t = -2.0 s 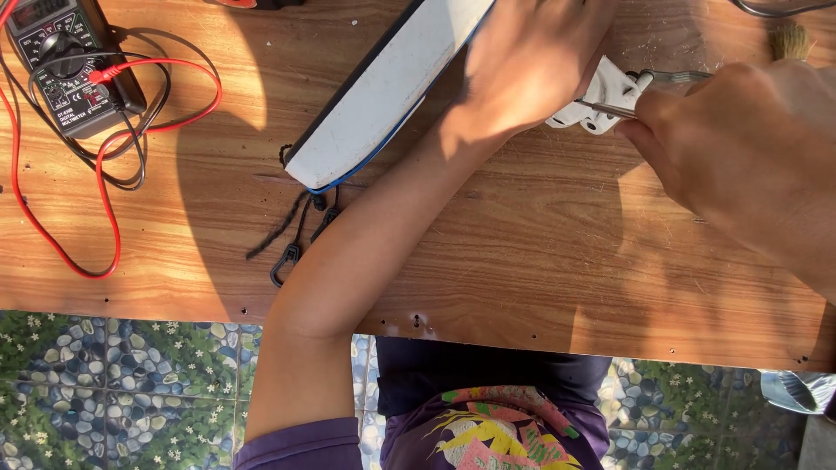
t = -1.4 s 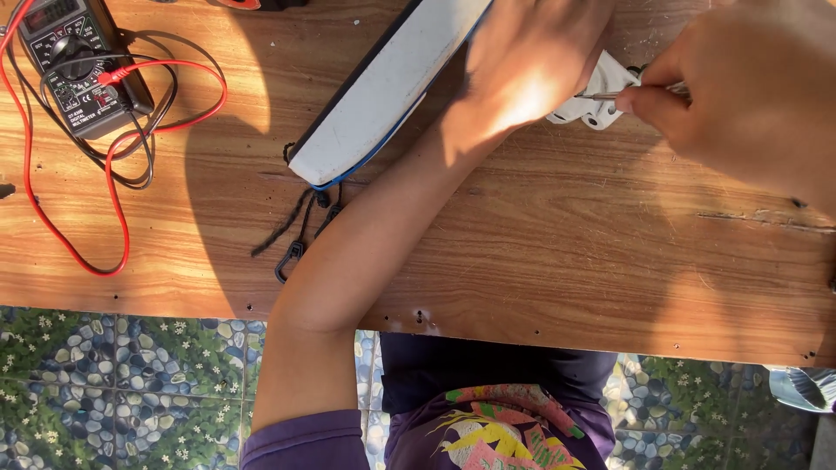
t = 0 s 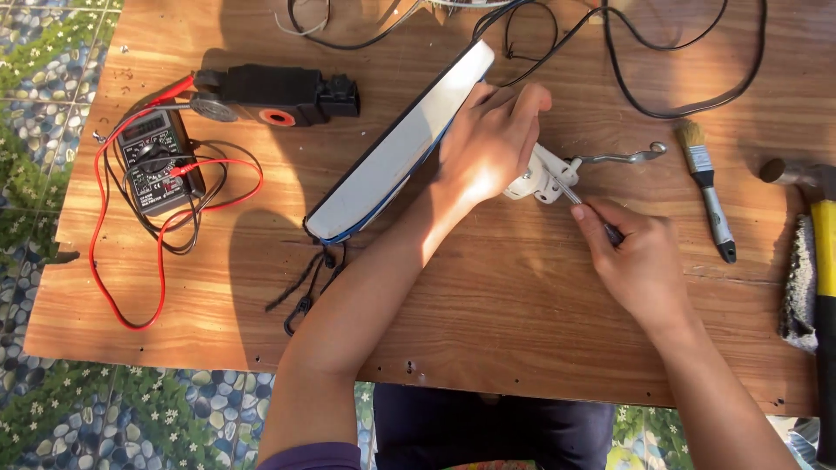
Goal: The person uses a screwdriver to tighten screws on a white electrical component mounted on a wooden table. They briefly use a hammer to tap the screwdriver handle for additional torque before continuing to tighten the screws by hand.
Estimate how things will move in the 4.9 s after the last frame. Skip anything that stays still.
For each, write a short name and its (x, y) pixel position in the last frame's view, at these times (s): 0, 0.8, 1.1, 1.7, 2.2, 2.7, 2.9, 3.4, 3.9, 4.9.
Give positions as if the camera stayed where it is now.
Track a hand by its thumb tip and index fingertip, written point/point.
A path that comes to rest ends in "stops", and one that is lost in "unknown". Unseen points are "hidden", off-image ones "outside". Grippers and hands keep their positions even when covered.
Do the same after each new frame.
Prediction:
clear-handled screwdriver: (581, 205) (568, 209) (565, 205) (567, 209) (579, 207) (575, 207) (575, 207) (575, 208) (574, 208) (559, 205)
white and blue fan base: (434, 131) (436, 131) (434, 131) (409, 150) (438, 139) (436, 137) (437, 137) (435, 138) (435, 138) (434, 127)
left hand: (509, 129)/(537, 113) (525, 117)/(536, 112) (535, 62)/outside (507, 2)/outside (569, 132)/(554, 136) (568, 135)/(548, 141) stops
right hand: (582, 211)/(579, 214) (572, 216)/(568, 205) (566, 222)/(569, 199) (566, 219)/(576, 204) (578, 215)/(590, 201) (577, 218)/(588, 204) (576, 219)/(586, 204) (576, 220)/(585, 207) (576, 220)/(584, 207) (561, 217)/(565, 200)

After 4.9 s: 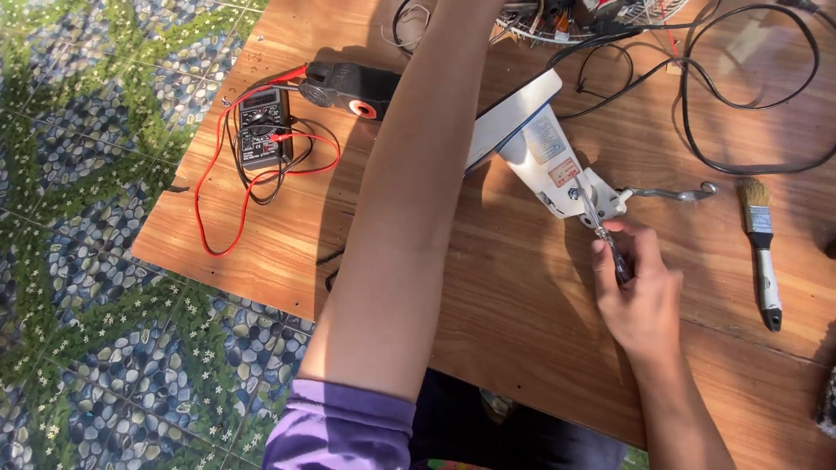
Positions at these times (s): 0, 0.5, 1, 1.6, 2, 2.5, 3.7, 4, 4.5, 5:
clear-handled screwdriver: (602, 232) (594, 224) (594, 225) (619, 253) (602, 233) (603, 235) (596, 231) (604, 227) (648, 227) (631, 229)
right hand: (602, 244)/(610, 229) (604, 246)/(605, 229) (600, 241)/(604, 226) (605, 243)/(616, 226) (610, 238)/(612, 226) (611, 240)/(612, 225) (601, 240)/(614, 232) (602, 239)/(616, 232) (643, 234)/(672, 238) (637, 238)/(651, 237)

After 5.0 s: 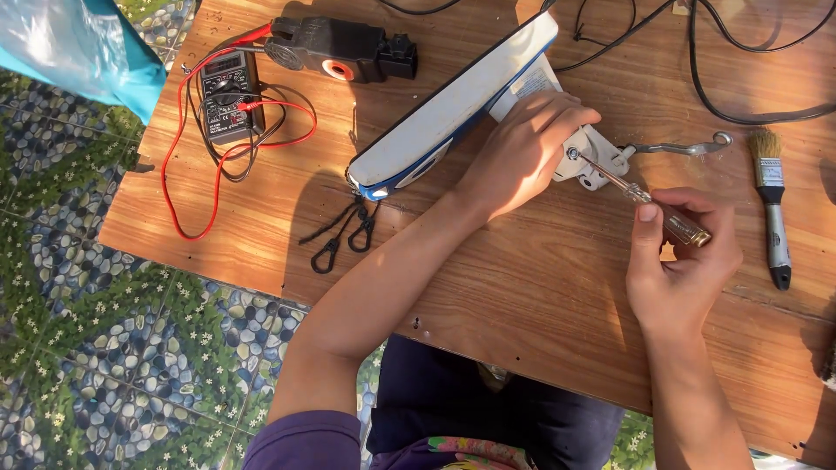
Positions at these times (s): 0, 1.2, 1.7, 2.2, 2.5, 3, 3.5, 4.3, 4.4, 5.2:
clear-handled screwdriver: (640, 195) (629, 202) (633, 190) (627, 180) (625, 195) (635, 191) (628, 197) (645, 191) (649, 189) (649, 184)
white and blue fan base: (487, 101) (487, 104) (470, 122) (467, 115) (474, 106) (483, 99) stops
left hand: (558, 137)/(594, 122) (559, 143)/(580, 147) (560, 133)/(562, 152) (562, 133)/(562, 148) (567, 125)/(566, 137) (555, 122)/(566, 135) (561, 128)/(576, 134) (565, 127)/(571, 139) (564, 128)/(569, 140) (564, 131)/(567, 145)
right hand: (647, 204)/(661, 202) (637, 207)/(650, 213) (642, 208)/(632, 227) (641, 197)/(632, 230) (633, 206)/(642, 203) (643, 204)/(646, 198) (642, 204)/(649, 203) (671, 192)/(669, 200) (682, 187)/(673, 194) (687, 181)/(667, 188)

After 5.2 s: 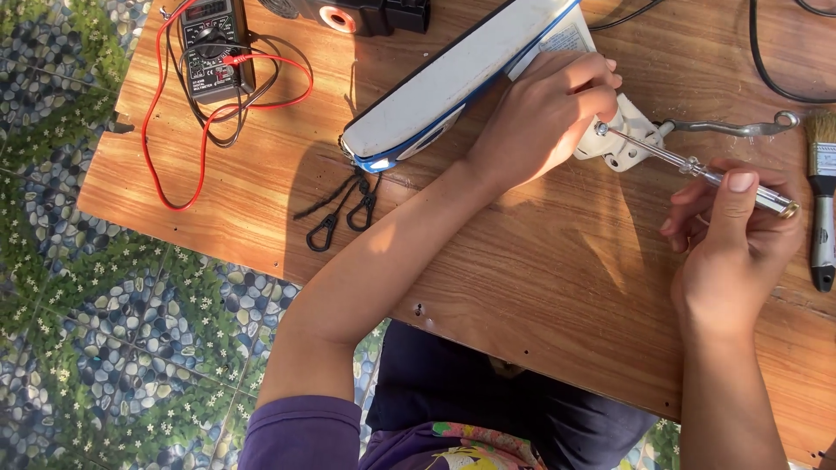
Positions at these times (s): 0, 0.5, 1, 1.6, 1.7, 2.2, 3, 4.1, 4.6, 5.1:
clear-handled screwdriver: (696, 168) (661, 179) (669, 178) (669, 177) (667, 179) (668, 179) (669, 180) (693, 181) (670, 180) (687, 183)
left hand: (600, 101)/(602, 118) (601, 98)/(602, 116) (583, 97)/(600, 119) (589, 103)/(605, 114) stops
right hand: (746, 167)/(717, 174) (674, 192)/(683, 189) (691, 189)/(690, 180) (680, 191)/(685, 180) (681, 193)/(683, 181) (681, 190)/(687, 179) (681, 192)/(689, 180) (712, 202)/(706, 184) (695, 197)/(687, 179) (707, 202)/(703, 180)

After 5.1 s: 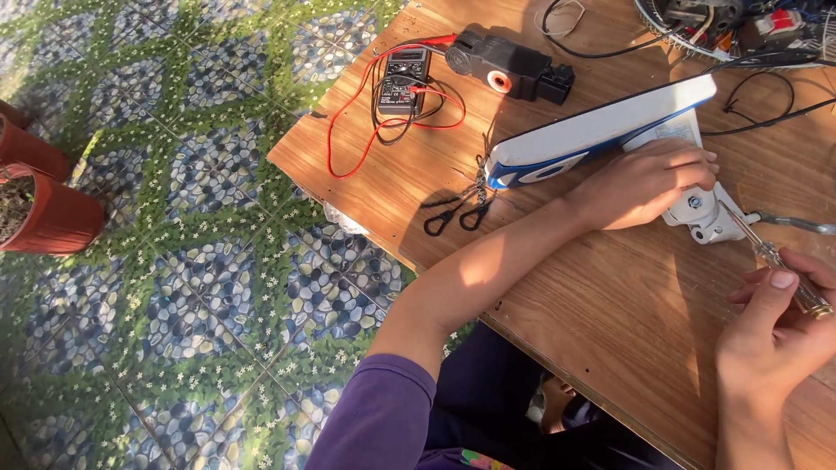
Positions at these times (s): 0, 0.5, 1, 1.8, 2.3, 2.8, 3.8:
right hand: (787, 270)/(785, 257) (798, 285)/(792, 268) (801, 291)/(790, 274) (798, 284)/(786, 271) (793, 285)/(781, 274) (780, 277)/(773, 265) (779, 274)/(772, 264)

